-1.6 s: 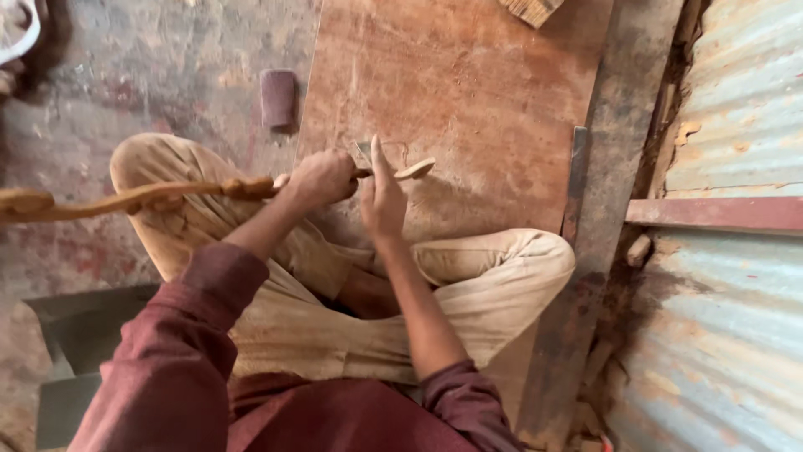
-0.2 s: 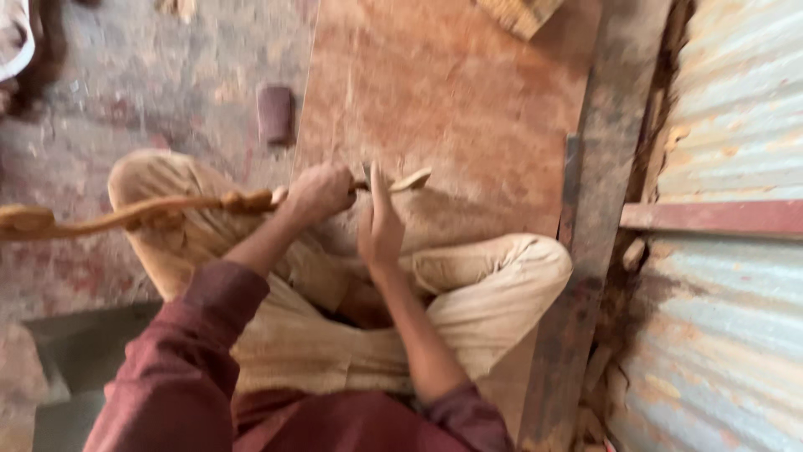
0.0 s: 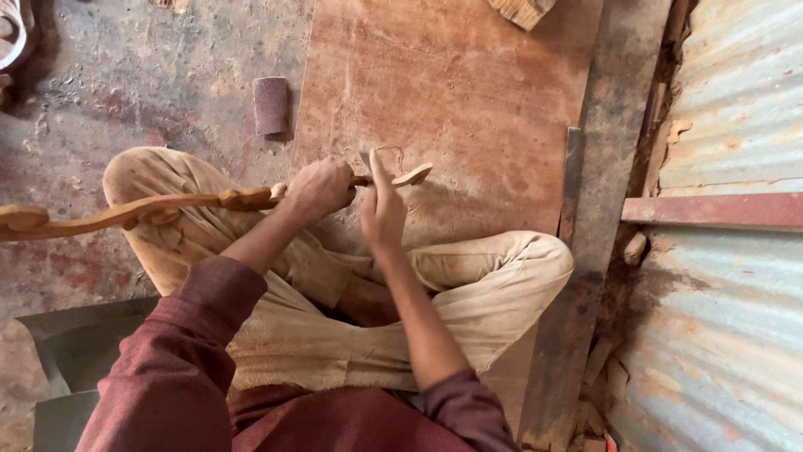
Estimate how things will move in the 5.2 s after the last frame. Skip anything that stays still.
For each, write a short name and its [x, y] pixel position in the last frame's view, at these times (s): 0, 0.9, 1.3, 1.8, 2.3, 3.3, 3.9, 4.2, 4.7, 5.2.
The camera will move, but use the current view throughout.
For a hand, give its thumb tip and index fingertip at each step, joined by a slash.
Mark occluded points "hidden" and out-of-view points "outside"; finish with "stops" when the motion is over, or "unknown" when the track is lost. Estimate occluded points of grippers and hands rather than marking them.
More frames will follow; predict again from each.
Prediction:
folded grey sandpaper piece: [366, 162] [370, 186] [371, 176] [364, 158] [413, 184] [394, 164] [388, 196] [393, 178] [389, 162] [395, 193]
right hand: [375, 188]/[378, 154] [375, 184]/[381, 150] [375, 184]/[380, 151] [376, 183]/[380, 153] [413, 195]/[418, 178] [398, 192]/[378, 156] [393, 206]/[382, 161] [392, 202]/[387, 157] [383, 200]/[394, 175] [390, 196]/[401, 178]

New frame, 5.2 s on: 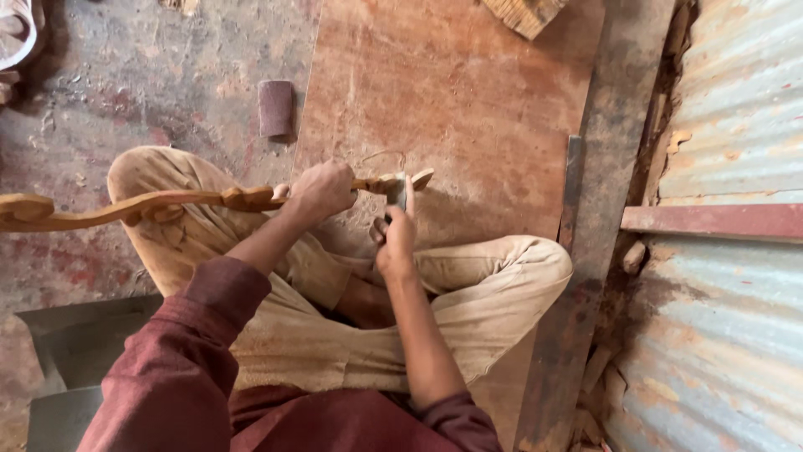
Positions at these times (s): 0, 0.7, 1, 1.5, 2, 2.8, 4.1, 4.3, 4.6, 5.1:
folded grey sandpaper piece: [398, 193] [420, 189] [400, 197] [403, 177] [399, 178] [402, 185] [406, 193] [405, 171] [406, 162] [410, 163]
right hand: [392, 197]/[403, 179] [428, 192]/[427, 174] [396, 211]/[411, 178] [397, 216]/[395, 178] [402, 217]/[394, 184] [405, 213]/[397, 176] [419, 206]/[410, 172] [422, 207]/[414, 166] [427, 203]/[418, 162] [432, 191]/[426, 154]

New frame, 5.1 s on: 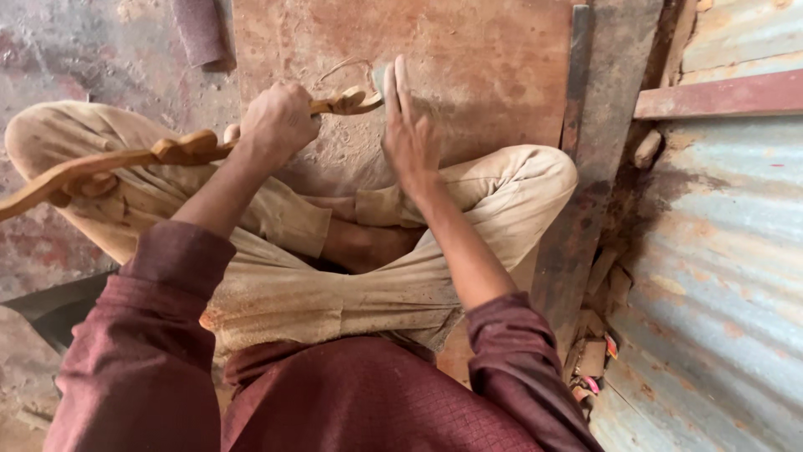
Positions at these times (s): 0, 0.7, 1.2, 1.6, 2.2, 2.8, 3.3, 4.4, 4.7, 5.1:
long carved wooden scroll trim: [98, 163] [109, 151] [116, 157] [124, 150] [129, 155] [122, 143] [130, 149] [149, 160] [153, 154] [141, 164]
folded grey sandpaper piece: [381, 80] [344, 71] [342, 87] [327, 77] [331, 84] [335, 75] [391, 115] [359, 85] [366, 92] [355, 113]
left hand: [305, 115]/[304, 119] [316, 112]/[307, 116] [320, 110]/[313, 115] [323, 111]/[318, 116] [321, 103]/[317, 105] [321, 105]/[316, 105] [314, 92]/[317, 101] [330, 114]/[328, 114] [339, 116]/[338, 118] [326, 128]/[324, 121]
right hand: [412, 112]/[398, 65] [346, 103]/[339, 71] [338, 105]/[338, 73] [336, 122]/[324, 77] [342, 126]/[323, 82] [340, 116]/[331, 67] [394, 130]/[393, 113] [348, 89]/[366, 96] [359, 93]/[372, 100] [339, 94]/[358, 103]

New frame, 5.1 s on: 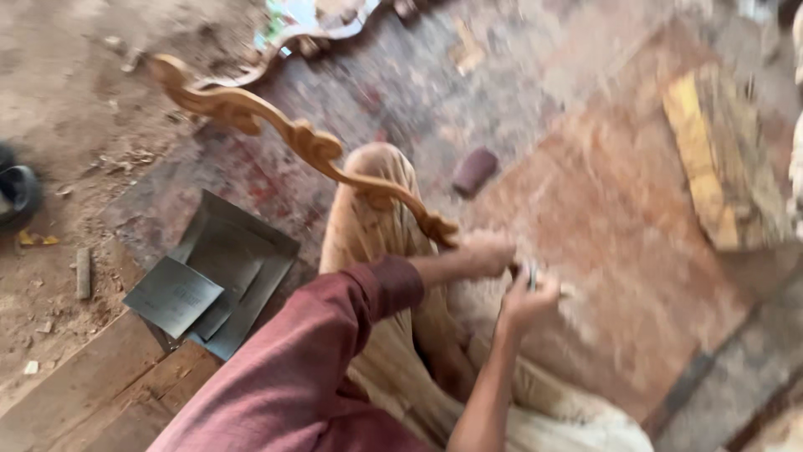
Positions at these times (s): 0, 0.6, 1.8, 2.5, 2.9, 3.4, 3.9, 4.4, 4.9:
long carved wooden scroll trim: [383, 188] [376, 187] [382, 184] [384, 192] [382, 170] [395, 181] stops
folded grey sandpaper piece: [531, 276] [528, 277] [535, 277] [534, 287] [545, 261] [542, 294] [536, 282] [540, 295] [544, 270]
left hand: [501, 266]/[502, 261] [502, 265]/[499, 260] [508, 264]/[507, 260] [506, 265]/[503, 262] [507, 261]/[505, 261] [508, 252]/[506, 252] [504, 250]/[501, 249] [502, 248]/[500, 247] [506, 259]/[501, 260]
right hand: [532, 258]/[538, 273] [528, 260]/[535, 276] [533, 258]/[541, 278] [528, 260]/[535, 278] [541, 254]/[543, 273] [551, 278]/[552, 300] [531, 272]/[539, 293] [537, 279]/[540, 297] [540, 255]/[544, 271]

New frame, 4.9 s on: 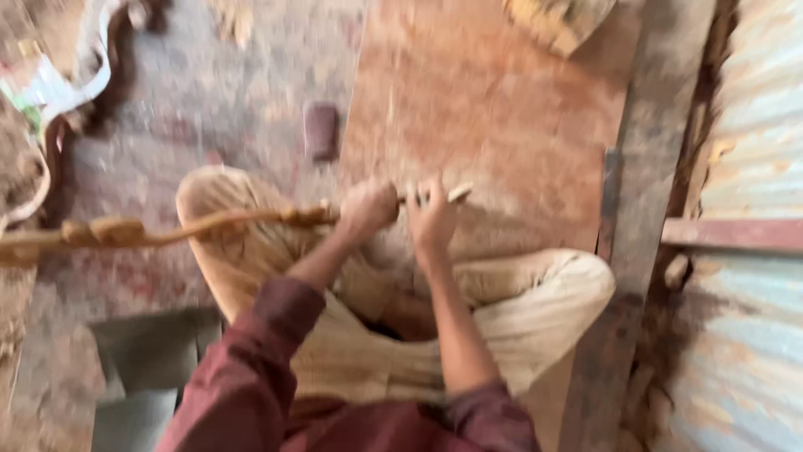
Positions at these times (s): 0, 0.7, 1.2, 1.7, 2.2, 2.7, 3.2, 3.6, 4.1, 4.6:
long carved wooden scroll trim: [233, 217] [232, 221] [231, 220] [229, 225] [270, 199] [259, 214] [268, 233] [274, 228] [276, 233] [277, 245]
folded grey sandpaper piece: [420, 196] [420, 209] [444, 195] [445, 220] [439, 225] [448, 221] [445, 195] [411, 201] [427, 194] [429, 213]
left hand: [389, 206]/[387, 208] [387, 209]/[384, 210] [384, 204]/[382, 207] [384, 207]/[379, 209] [360, 213]/[360, 186] [341, 207]/[323, 198] [348, 209]/[342, 210] [354, 204]/[352, 207] [359, 207]/[355, 212] [351, 211]/[350, 214]
right hand: [408, 185]/[421, 196] [408, 194]/[420, 204] [432, 190]/[441, 204] [434, 210]/[440, 211] [431, 229]/[442, 206] [443, 218]/[446, 203] [441, 194]/[446, 176] [413, 205]/[411, 191] [420, 204]/[421, 185] [438, 197]/[436, 185]

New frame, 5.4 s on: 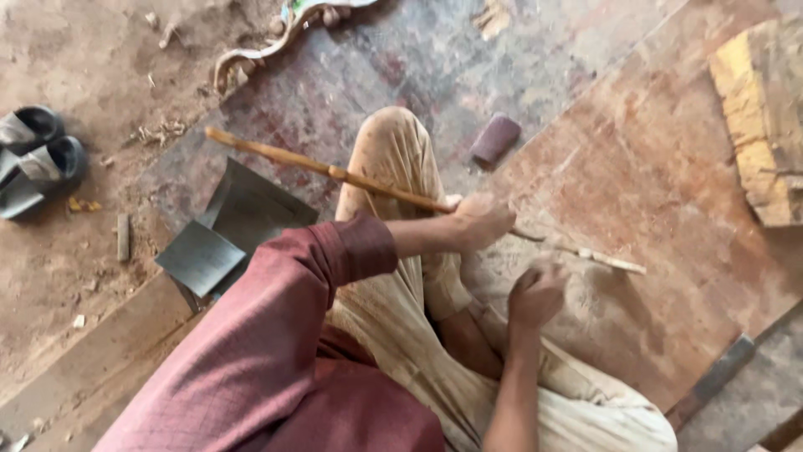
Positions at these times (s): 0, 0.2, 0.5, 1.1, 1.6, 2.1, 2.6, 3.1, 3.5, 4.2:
long carved wooden scroll trim: [420, 201] [421, 203] [419, 205] [421, 219] [443, 220] [445, 217] [446, 214] [435, 219] stops
folded grey sandpaper piece: [537, 267] [555, 266] [545, 258] [548, 276] [565, 267] [572, 254] [532, 245] [556, 248] [536, 245] [543, 251]
left hand: [498, 228]/[498, 228] [498, 228]/[498, 226] [496, 229]/[496, 227] [505, 240]/[503, 240] [517, 232]/[513, 233] [524, 231]/[516, 232] [530, 230]/[549, 206] [499, 230]/[496, 227] [509, 242]/[502, 236] [510, 242]/[506, 235]
right hand: [546, 266]/[546, 266] [547, 267]/[544, 269] [544, 267]/[538, 264] [546, 272]/[558, 256] [569, 274]/[571, 260] [541, 267]/[549, 250] [510, 259]/[537, 232] [534, 258]/[548, 236] [527, 268]/[535, 245] [564, 284]/[570, 255]

